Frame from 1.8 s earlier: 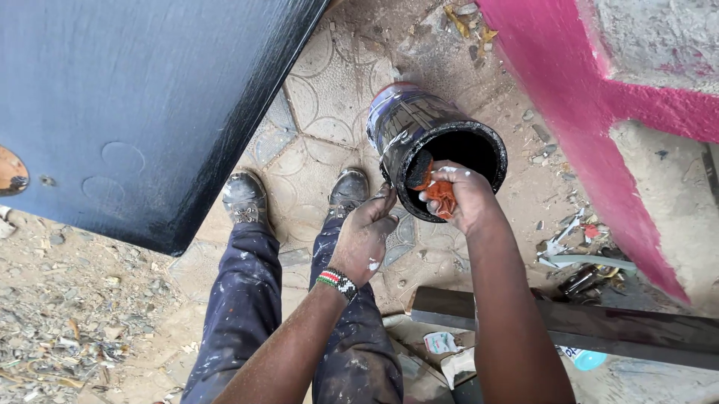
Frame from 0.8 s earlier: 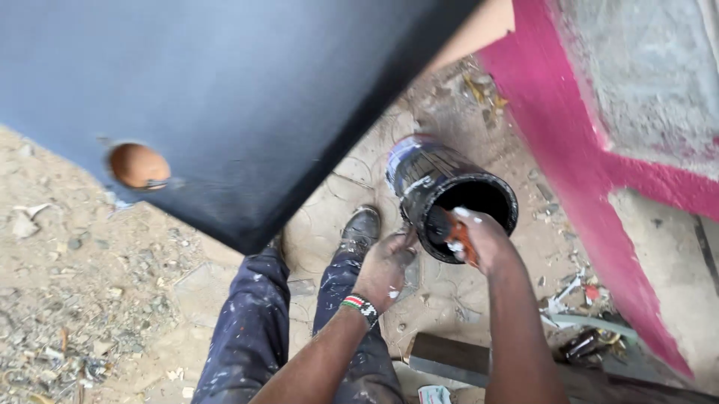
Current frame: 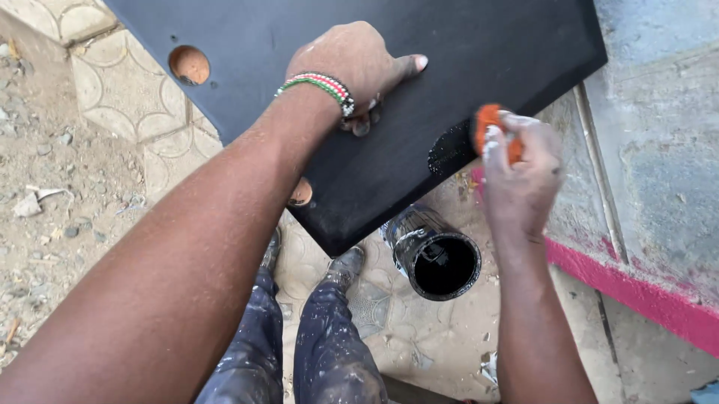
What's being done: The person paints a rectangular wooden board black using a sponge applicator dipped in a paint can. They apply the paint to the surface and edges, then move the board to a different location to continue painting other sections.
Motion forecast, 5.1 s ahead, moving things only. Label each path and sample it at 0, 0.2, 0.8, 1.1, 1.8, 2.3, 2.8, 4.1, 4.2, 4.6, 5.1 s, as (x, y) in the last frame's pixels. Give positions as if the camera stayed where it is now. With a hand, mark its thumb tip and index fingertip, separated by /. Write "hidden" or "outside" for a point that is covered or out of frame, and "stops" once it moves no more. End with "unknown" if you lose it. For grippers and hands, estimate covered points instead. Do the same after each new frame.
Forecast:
orange sponge applicator with black tip: (494, 132) (365, 222) (418, 189) (395, 193) (413, 157) (299, 212) (544, 29) (418, 293) (436, 280) (422, 251) (425, 249)
left hand: (421, 60)/(376, 110) (420, 18)/(390, 95) outside/(388, 84) outside/(376, 80) outside/(379, 80) outside/(382, 78) outside/(376, 62) (415, 150)/(364, 204) (401, 276)/(380, 288) (379, 330)/(380, 326) (382, 303)/(381, 311)
right hand: (486, 138)/(488, 139) (388, 224)/(392, 236) (465, 176)/(436, 163) (406, 221)/(402, 191) (421, 158)/(435, 165) (302, 212)/(330, 224) (568, 35)/(541, 32) (419, 298)/(418, 288) (434, 278)/(439, 270) (421, 244)/(424, 244) (423, 245)/(422, 246)

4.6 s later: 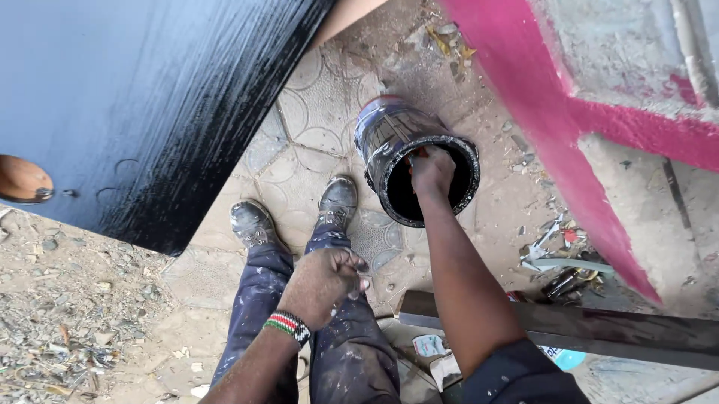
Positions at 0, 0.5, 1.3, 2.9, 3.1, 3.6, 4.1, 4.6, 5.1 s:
orange sponge applicator with black tip: (418, 157) (419, 155) (421, 195) hidden outside hidden outside outside (242, 148)
left hand: (361, 279)/(363, 272) (359, 246)/(362, 254) (379, 219)/(376, 182) unknown
right hand: (415, 150)/(419, 147) (415, 151)/(415, 153) (419, 176)/(420, 185) unknown

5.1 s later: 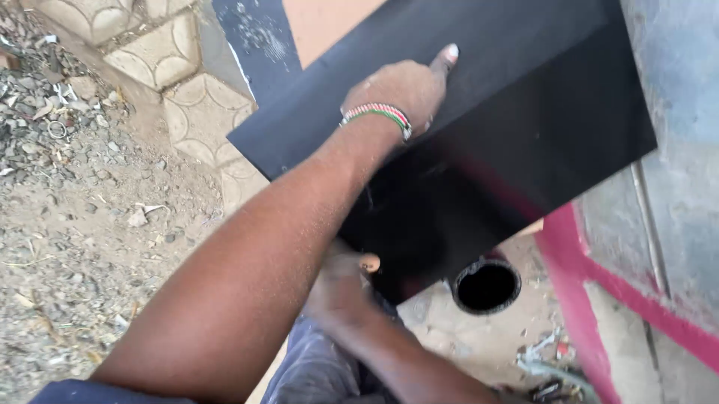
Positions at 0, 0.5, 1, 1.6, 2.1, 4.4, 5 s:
orange sponge applicator with black tip: (444, 270) (468, 321) (467, 273) (467, 269) (467, 292) (429, 163) (385, 168)
left hand: (450, 43)/(421, 94) (499, 290)/(436, 303) (453, 320)/(443, 326) (450, 314)/(443, 312) (454, 300)/(454, 284) (374, 98)/(351, 8) (374, 73)/outside
right hand: (305, 280)/(310, 286) (478, 329)/(476, 313) (464, 269)/(466, 266) (463, 267)/(467, 260) (470, 287)/(470, 290) (432, 143)/(432, 152) (385, 169)/(396, 196)

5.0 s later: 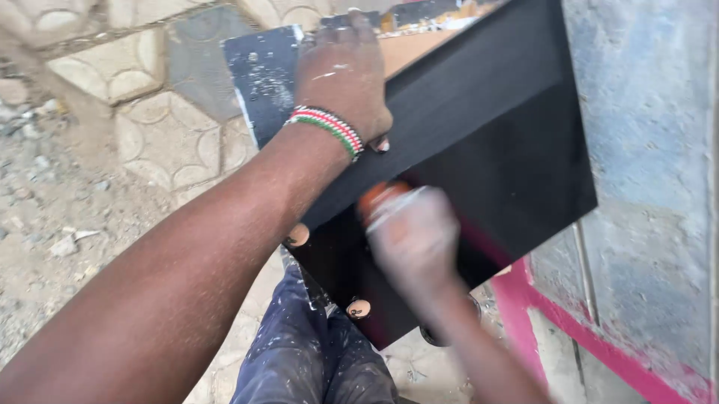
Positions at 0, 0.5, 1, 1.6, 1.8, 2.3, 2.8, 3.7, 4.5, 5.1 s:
orange sponge applicator with black tip: (382, 205) (474, 135) (568, 62) (415, 344) (452, 344) (418, 304) (413, 303) (413, 301) (431, 325) (428, 323)
left hand: (374, 115)/(352, 11) (380, 129)/(352, 17) (383, 133)/(353, 22) (401, 201)/(404, 189) (448, 377)/(445, 376) (404, 347)/(401, 329) (409, 353)/(402, 336) (412, 339)/(405, 325) (408, 333)/(410, 311) (410, 331)/(416, 310)
right hand: (383, 207)/(392, 233) (262, 290)/(266, 296) (543, 62)/(548, 81) (421, 341)/(419, 331) (459, 344)/(458, 335) (417, 293)/(420, 289) (418, 290)/(420, 284) (417, 292)/(418, 287) (432, 317)/(432, 318) (432, 316)/(428, 316)

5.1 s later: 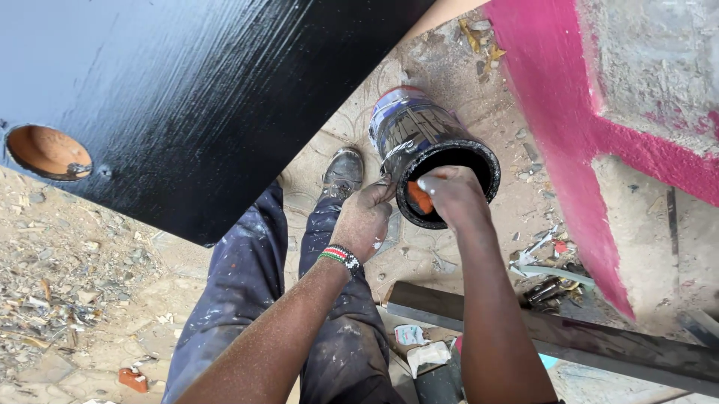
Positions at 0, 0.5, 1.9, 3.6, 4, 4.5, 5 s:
orange sponge applicator with black tip: (419, 195) (442, 206) outside hidden hidden hidden hidden
left hand: (385, 210)/(396, 179) (389, 214)/(404, 204) unknown
right hand: (424, 185)/(418, 186) (449, 183)/(445, 196) unknown

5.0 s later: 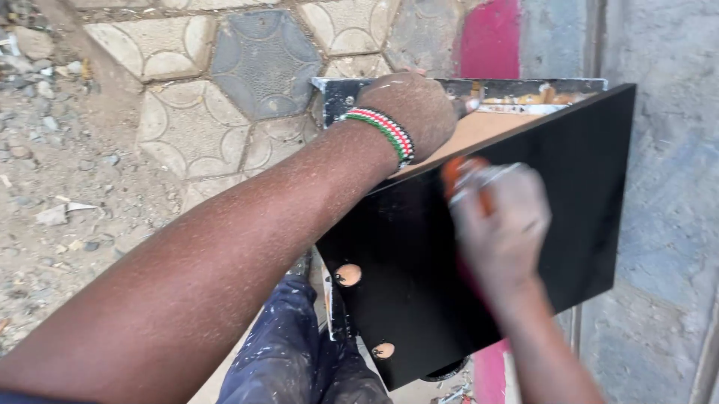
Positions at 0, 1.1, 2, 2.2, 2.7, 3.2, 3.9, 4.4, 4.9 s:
black rectangular wooden board with two round holes: (489, 236) (489, 236) (489, 236) (489, 236) (489, 236) (494, 241) (468, 223) (483, 244) (450, 288)
orange sponge applicator with black tip: (464, 180) (331, 344) outside outside outside (667, 239) (614, 177) (624, 188) (620, 243)
left hand: (468, 110)/(448, 114) (368, 92)/(391, 77) outside outside outside (313, 262)/(321, 269) (319, 270)/(308, 263) (301, 281)/(314, 269) (235, 299)/(252, 290)
right hand: (467, 180)/(472, 178) (334, 343)/(336, 334) outside outside outside (649, 227)/(637, 214) (597, 158)/(581, 162) (607, 173)/(593, 175) (604, 225)/(587, 225)

